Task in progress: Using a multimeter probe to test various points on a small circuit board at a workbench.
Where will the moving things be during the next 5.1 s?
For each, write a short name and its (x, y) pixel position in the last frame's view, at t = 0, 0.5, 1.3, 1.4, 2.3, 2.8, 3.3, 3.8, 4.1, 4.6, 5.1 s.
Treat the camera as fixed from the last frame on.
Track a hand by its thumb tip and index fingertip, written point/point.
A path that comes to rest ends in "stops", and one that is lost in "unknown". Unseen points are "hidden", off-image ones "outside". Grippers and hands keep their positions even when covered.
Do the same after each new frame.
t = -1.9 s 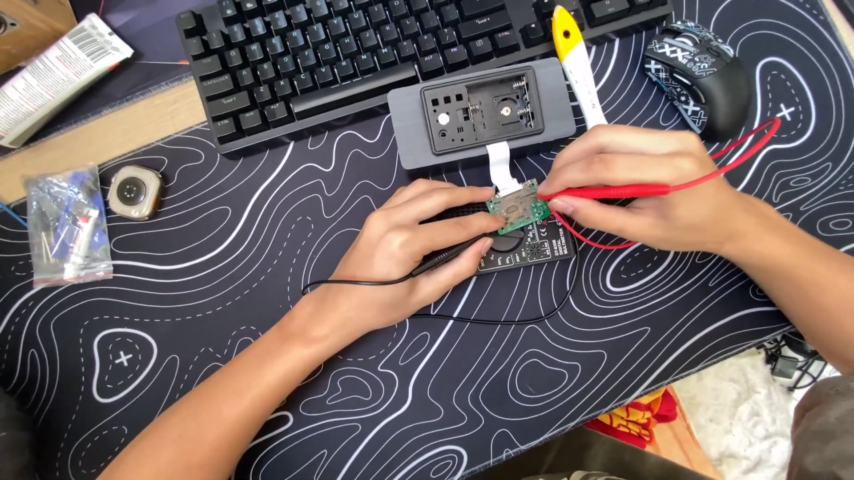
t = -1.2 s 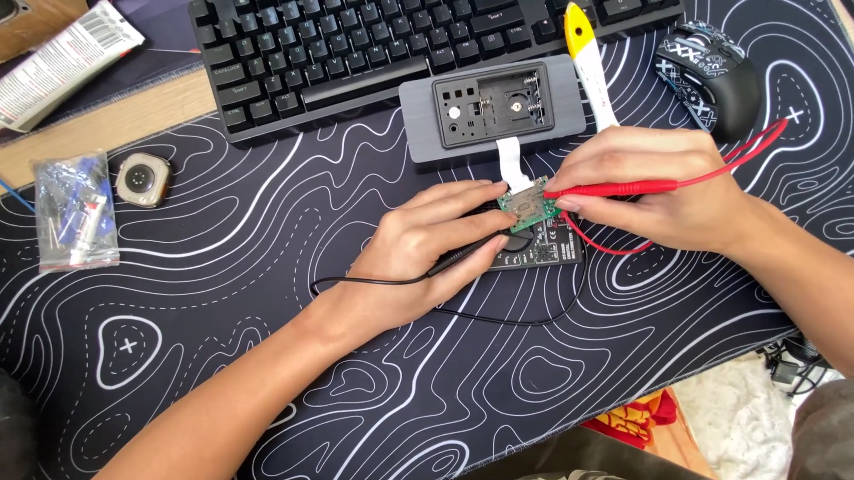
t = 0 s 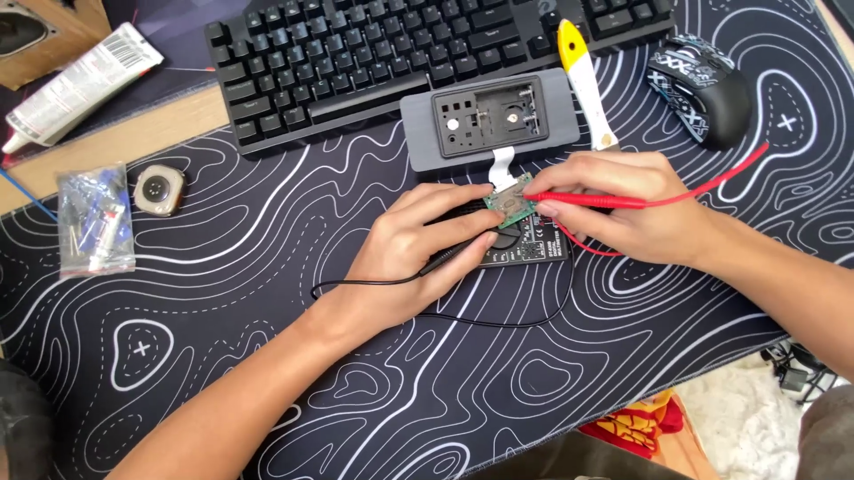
red multimeter probe: (588, 200) (595, 194) (712, 67) (719, 62) (730, 53) (722, 55) (614, 205) (595, 191) stops
black patterned computer mouse: (698, 91) (698, 91) (693, 80) (694, 77) (694, 80) (690, 75) (675, 102) stops
right hand: (543, 211)/(527, 187) (549, 202)/(538, 183) (655, 100)/(659, 46) (662, 90)/(667, 43) (666, 77)/(678, 37) (658, 79)/(673, 38) (577, 214)/(563, 192) (552, 211)/(538, 195) stops

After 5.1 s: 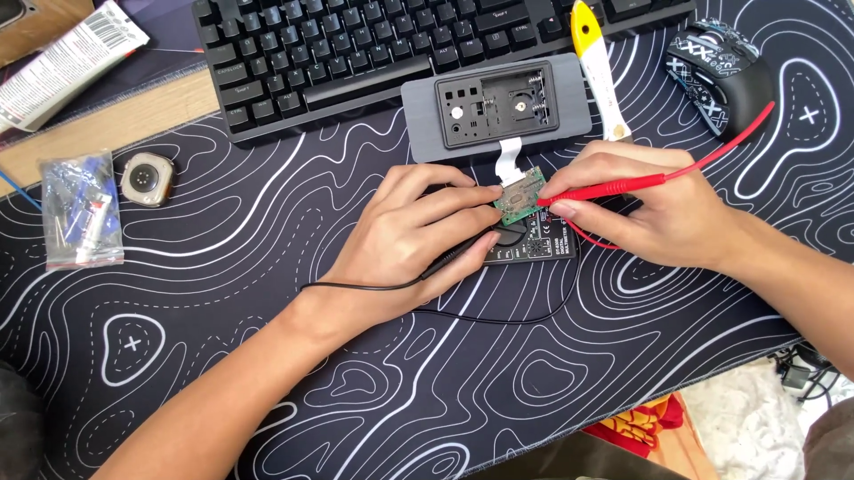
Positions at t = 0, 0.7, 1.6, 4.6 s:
black multimeter probe: (450, 256) (450, 256) (464, 256) (468, 256)
left hand: (497, 238)/(500, 218) (498, 235)/(497, 214) (510, 232)/(503, 212) (511, 224)/(513, 210)

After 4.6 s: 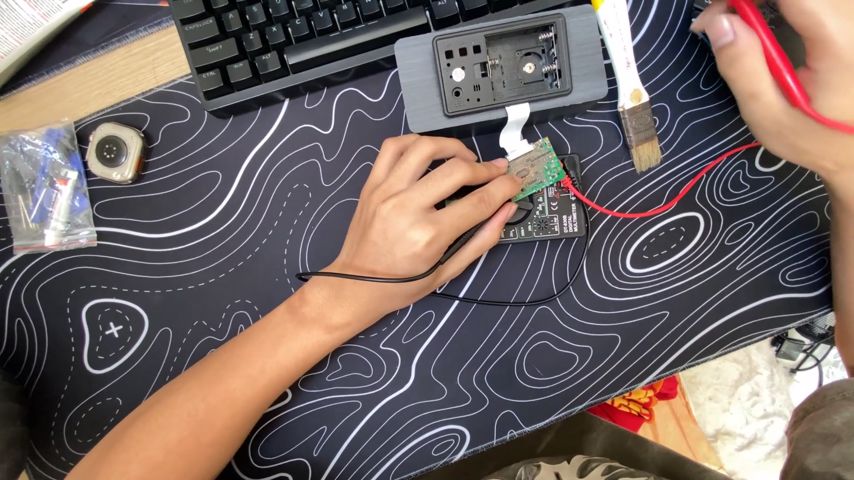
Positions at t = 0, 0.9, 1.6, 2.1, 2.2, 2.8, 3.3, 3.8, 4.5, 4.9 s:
red multimeter probe: hidden (629, 164) (625, 150) (624, 147) (625, 150) (626, 138) (627, 140) (624, 139) (623, 143) (626, 148)

